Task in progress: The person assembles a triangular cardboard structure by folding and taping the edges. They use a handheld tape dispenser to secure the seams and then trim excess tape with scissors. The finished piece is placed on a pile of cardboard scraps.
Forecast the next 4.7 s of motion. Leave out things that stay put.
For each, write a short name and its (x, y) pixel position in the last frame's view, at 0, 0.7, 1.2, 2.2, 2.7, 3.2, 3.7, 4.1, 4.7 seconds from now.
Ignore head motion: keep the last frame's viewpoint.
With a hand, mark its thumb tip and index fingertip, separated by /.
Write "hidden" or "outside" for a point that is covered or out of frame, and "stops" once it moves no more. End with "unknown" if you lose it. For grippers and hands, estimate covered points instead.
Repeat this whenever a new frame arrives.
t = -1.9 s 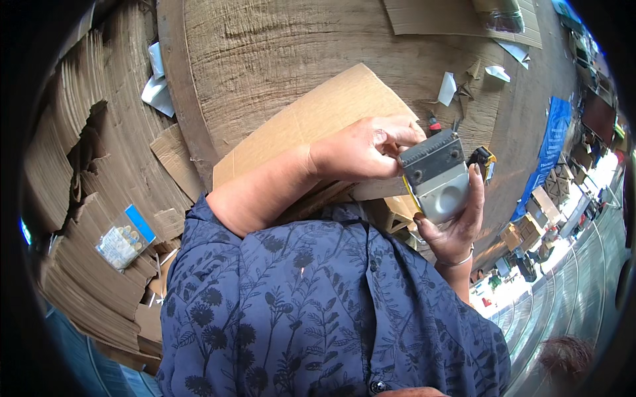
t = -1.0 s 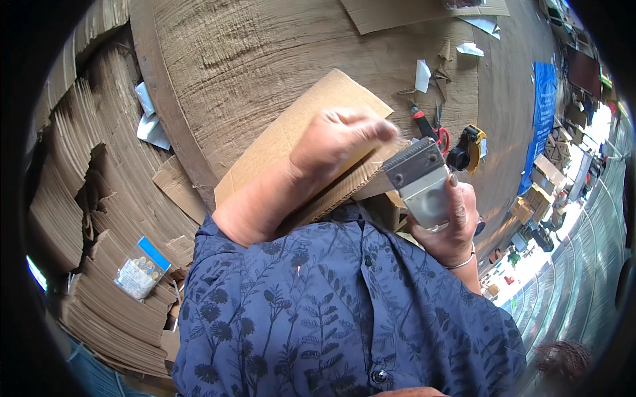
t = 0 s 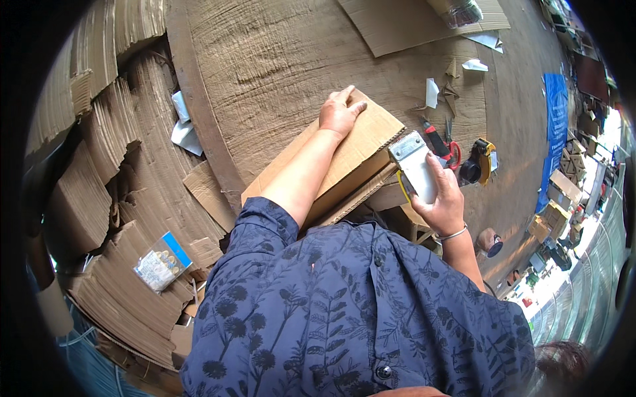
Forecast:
folded triangular cardboard sleeve: (330, 164) (318, 178) (317, 194) (360, 187) (361, 177) (367, 172) (332, 174) (335, 173) (335, 192)
metal tape dispenser with yellow roll: (415, 169) (414, 159) (426, 166) (403, 161) (396, 161) (417, 170) (410, 147) (417, 133) (406, 223)
left hand: (363, 105)/(354, 90) (387, 142)/(380, 111) (385, 141)/(367, 108) (375, 134)/(372, 109) (382, 123)/(362, 97) (388, 122)/(375, 104) (351, 152)/(347, 125) (340, 163)/(328, 152) (377, 200)/(382, 196)
right hand: (416, 194)/(430, 153) (415, 176)/(430, 140) (429, 169)/(437, 124) (402, 184)/(407, 156) (397, 183)/(399, 157) (408, 166)/(411, 154) (409, 153)/(434, 138) (414, 140)/(441, 122) (411, 230)/(424, 220)

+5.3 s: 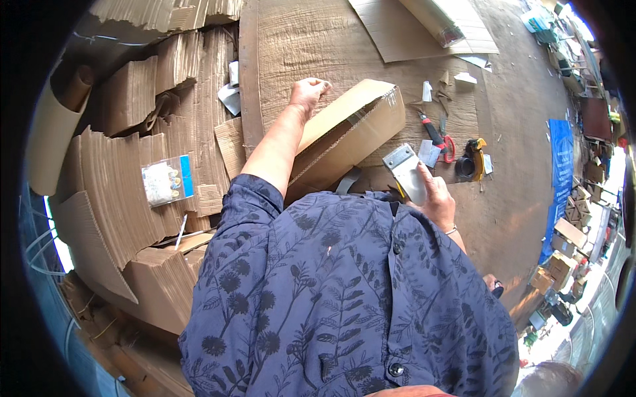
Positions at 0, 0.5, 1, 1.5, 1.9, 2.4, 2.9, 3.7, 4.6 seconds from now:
metal tape dispenser with yellow roll: (406, 174) (398, 154) (395, 156) (384, 163) (379, 160) (379, 160) (386, 162) (372, 157) (393, 175)
left hand: (330, 84)/(329, 85) (330, 75)/(328, 76) (324, 77)/(321, 78) (330, 103)/(328, 103) (330, 113)/(324, 106) (350, 120)/(351, 114) (350, 134)/(342, 113) (348, 130)/(344, 112) (359, 123)/(343, 110)
right hand: (410, 200)/(421, 162) (404, 178)/(411, 139) (400, 183)/(409, 142) (387, 188)/(395, 150) (382, 182)/(389, 148) (383, 180)/(391, 149) (391, 184)/(400, 146) (373, 178)/(377, 151) (385, 162)/(390, 153)

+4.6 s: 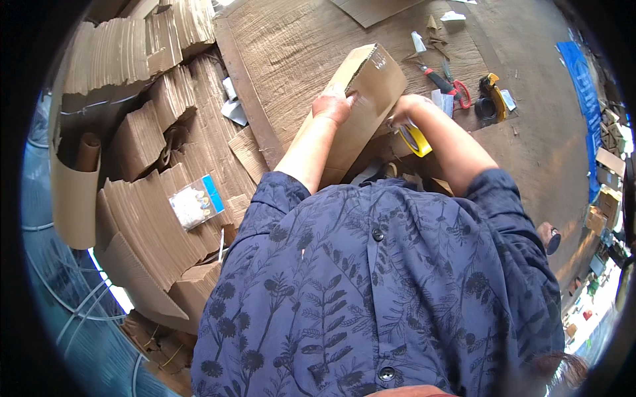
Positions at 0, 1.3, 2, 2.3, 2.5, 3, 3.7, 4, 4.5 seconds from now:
folded triangular cardboard sleeve: (353, 111) (326, 120) (326, 120) (343, 115) (346, 113) (341, 123) (331, 125) (340, 122) (333, 108)
metal tape dispenser with yellow roll: (411, 137) (365, 154) (351, 141) (361, 144) (370, 148) (394, 164) (374, 154) (365, 147) (358, 147)
left hand: (358, 95)/(339, 87) (335, 127)/(352, 131) (294, 89)/(298, 92) (316, 98)/(317, 102) (323, 103)/(323, 108) (314, 98)/(326, 106) (334, 144)/(327, 123) (333, 133)/(324, 122) (297, 86)/(291, 97)
right hand: (399, 126)/(402, 116) (381, 174)/(372, 136) (365, 165)/(354, 123) (371, 166)/(364, 125) (383, 171)/(374, 131) (406, 185)/(399, 154) (386, 178)/(378, 142) (376, 169)/(367, 139) (371, 171)/(364, 139)

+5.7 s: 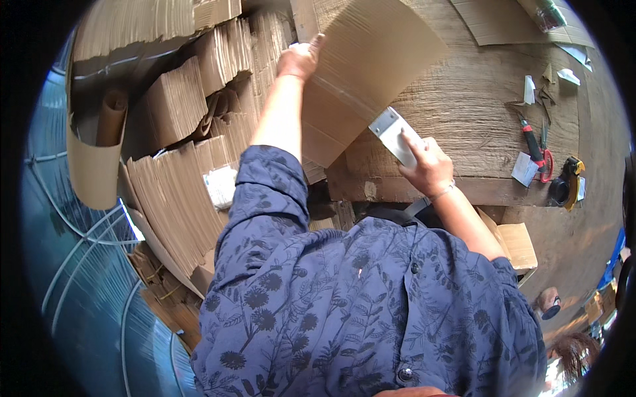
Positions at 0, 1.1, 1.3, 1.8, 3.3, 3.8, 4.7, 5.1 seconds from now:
folded triangular cardboard sleeve: (360, 77) (385, 99) (410, 134) (432, 158) (388, 195) stops
metal tape dispenser with yellow roll: (397, 137) (469, 174) (493, 197) (490, 221) (436, 240) (440, 221) (422, 233) (419, 223)
left hand: (323, 35)/(313, 56) (395, 99)/(377, 65) (403, 145)/(397, 109) (376, 178)/(371, 160) (432, 235)/(437, 197) (429, 203)/(428, 195) (374, 143)/(372, 147) (363, 124)/(360, 127)
right hand: (405, 164)/(402, 132) (466, 191)/(479, 165) (486, 210)/(506, 185) (483, 237)/(508, 217) (445, 262)/(477, 218) (426, 240)/(466, 219) (424, 255)/(430, 232) (422, 247)/(428, 219)

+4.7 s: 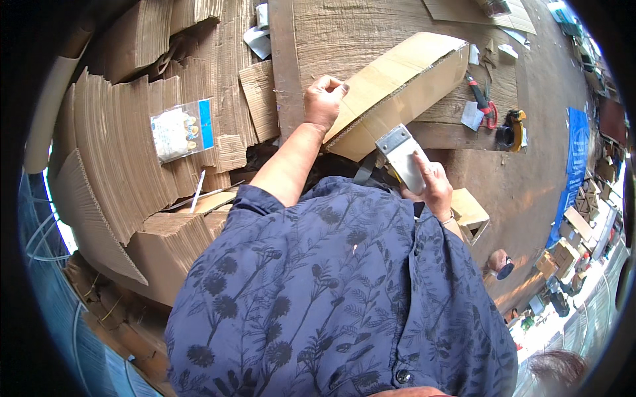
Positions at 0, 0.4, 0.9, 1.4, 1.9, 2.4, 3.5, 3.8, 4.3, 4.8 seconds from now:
folded triangular cardboard sleeve: (397, 94) (397, 94) (390, 89) (391, 89) (401, 96) (412, 100) (393, 92) (385, 89) (390, 81) (395, 81)
metal tape dispenser with yellow roll: (403, 159) (395, 154) (387, 146) (388, 144) (382, 141) (382, 143) (407, 175) (421, 189) (435, 205) (485, 142)
left hand: (344, 83)/(341, 87) (327, 72)/(323, 76) (332, 99)/(324, 98) (351, 98)/(349, 88) (352, 134)/(347, 103) (357, 120)/(349, 92) (370, 117)/(357, 97) (369, 142)/(379, 139) (395, 126)/(406, 106) (379, 90)/(383, 71)
right hand: (405, 185)/(415, 151) (399, 181)/(407, 145) (391, 172)/(394, 137) (391, 171)/(395, 136) (387, 168)/(391, 136) (384, 166)/(385, 138) (396, 162)/(399, 156) (415, 186)/(422, 168) (432, 211)/(445, 193) (475, 165)/(503, 141)

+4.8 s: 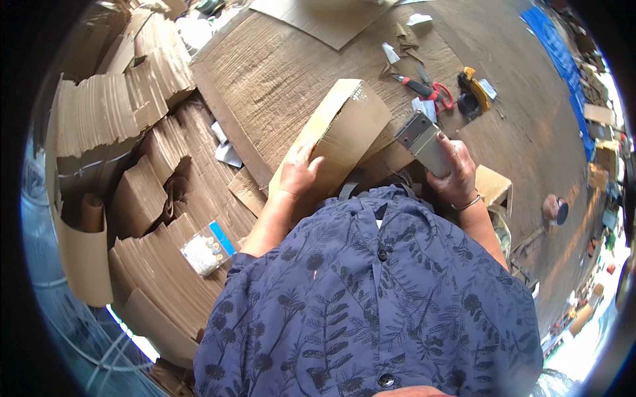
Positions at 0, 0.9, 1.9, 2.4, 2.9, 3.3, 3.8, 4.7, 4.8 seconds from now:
folded triangular cardboard sleeve: (333, 137) (339, 136) (345, 136) (347, 134) (350, 138) (345, 138) (324, 150) (347, 114) (347, 114)
metal tape dispenser with yellow roll: (425, 145) (377, 87) (394, 113) (416, 151) (401, 148) (393, 135) (433, 153) (389, 78) (382, 78)
left hand: (323, 155)/(317, 137) (312, 87)/(312, 93) (356, 114)/(337, 93) (359, 105)/(342, 92) (364, 98)/(349, 92) (361, 100)/(340, 84) (365, 153)/(367, 152) (288, 92)/(301, 95) (284, 96)/(298, 102)
right hand: (432, 170)/(438, 134) (385, 83)/(364, 70) (394, 103)/(378, 96) (422, 149)/(412, 132) (395, 139)/(389, 138) (382, 129)/(383, 134) (435, 145)/(417, 136) (399, 76)/(374, 63) (390, 74)/(364, 65)

